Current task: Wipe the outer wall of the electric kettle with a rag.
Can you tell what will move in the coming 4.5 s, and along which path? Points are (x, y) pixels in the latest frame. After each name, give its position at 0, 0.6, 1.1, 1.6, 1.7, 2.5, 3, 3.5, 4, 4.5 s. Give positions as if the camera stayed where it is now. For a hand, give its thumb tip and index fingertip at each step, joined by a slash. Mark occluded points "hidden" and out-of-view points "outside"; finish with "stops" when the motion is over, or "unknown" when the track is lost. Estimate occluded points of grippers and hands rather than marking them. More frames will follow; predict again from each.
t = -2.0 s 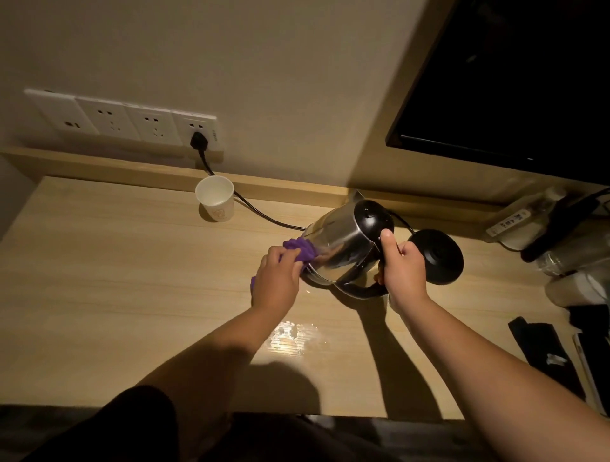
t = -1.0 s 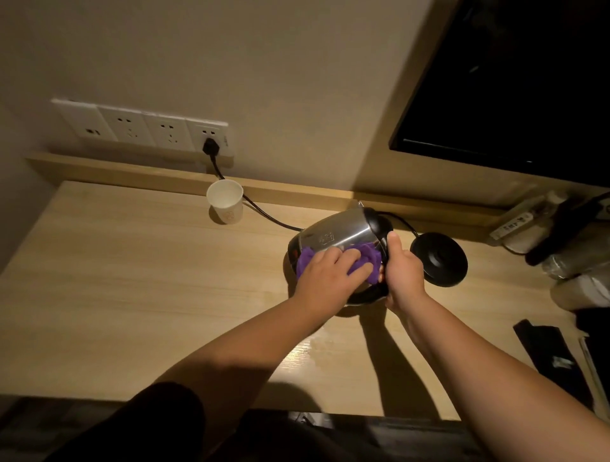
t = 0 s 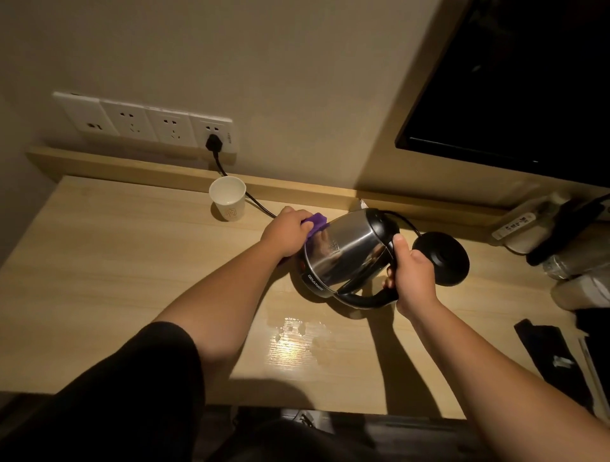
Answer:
stainless steel electric kettle: (347, 253) (347, 255) (356, 255) (350, 257) (348, 256) (336, 264) (338, 265) (333, 272) (334, 278) (327, 282)
purple rag: (312, 226) (315, 228) (318, 249) (334, 288) (335, 293) (311, 254) (339, 225) (330, 238) (325, 259) (355, 243)
left hand: (308, 219)/(310, 214) (312, 222)/(316, 221) (318, 267)/(318, 249) (330, 324)/(341, 295) (332, 326)/(343, 299) (308, 258)/(312, 244) (337, 223)/(339, 216) (318, 244)/(339, 237) (312, 257)/(333, 258) (350, 234)/(360, 235)
right hand: (397, 235)/(388, 259) (399, 240)/(394, 262) (407, 242)/(394, 259) (405, 242)/(393, 260) (402, 242)/(393, 262) (379, 245)/(376, 263) (381, 246)/(377, 260) (370, 243)/(369, 261) stops

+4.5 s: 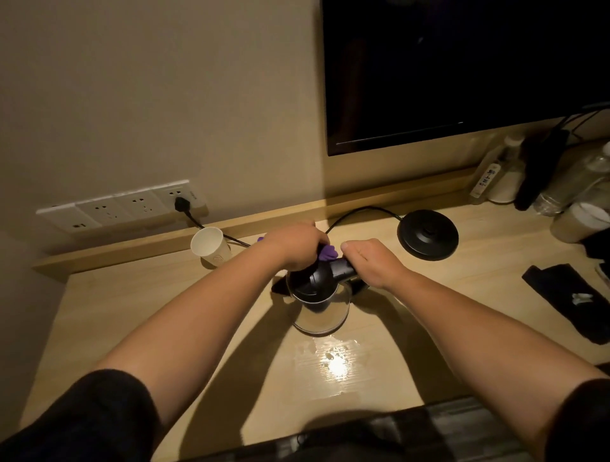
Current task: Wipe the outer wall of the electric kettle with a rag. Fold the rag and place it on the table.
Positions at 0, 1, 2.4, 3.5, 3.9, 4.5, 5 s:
stainless steel electric kettle: (318, 295) (337, 331) (334, 311) (389, 254) stops
purple rag: (326, 252) (318, 270) (271, 292) (280, 329) (202, 404) (163, 430) (217, 400)
left hand: (316, 246)/(329, 243) (310, 277)/(319, 261) (265, 276)/(267, 262) (281, 309)/(290, 309) (199, 379)/(212, 384) (150, 437)/(159, 409) (198, 407)/(203, 390)
right hand: (343, 251)/(349, 263) (315, 311)/(339, 253) (340, 258)/(347, 272) (312, 271)/(306, 250) (215, 376)/(209, 357) (177, 417)/(190, 400) (237, 394)/(241, 384)

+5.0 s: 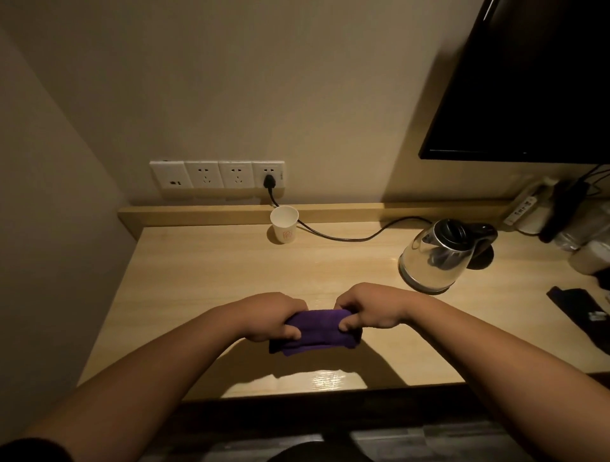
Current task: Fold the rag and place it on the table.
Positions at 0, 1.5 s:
left hand: (302, 332)/(303, 322) (301, 365)/(300, 342)
right hand: (338, 325)/(337, 321) (341, 354)/(339, 345)

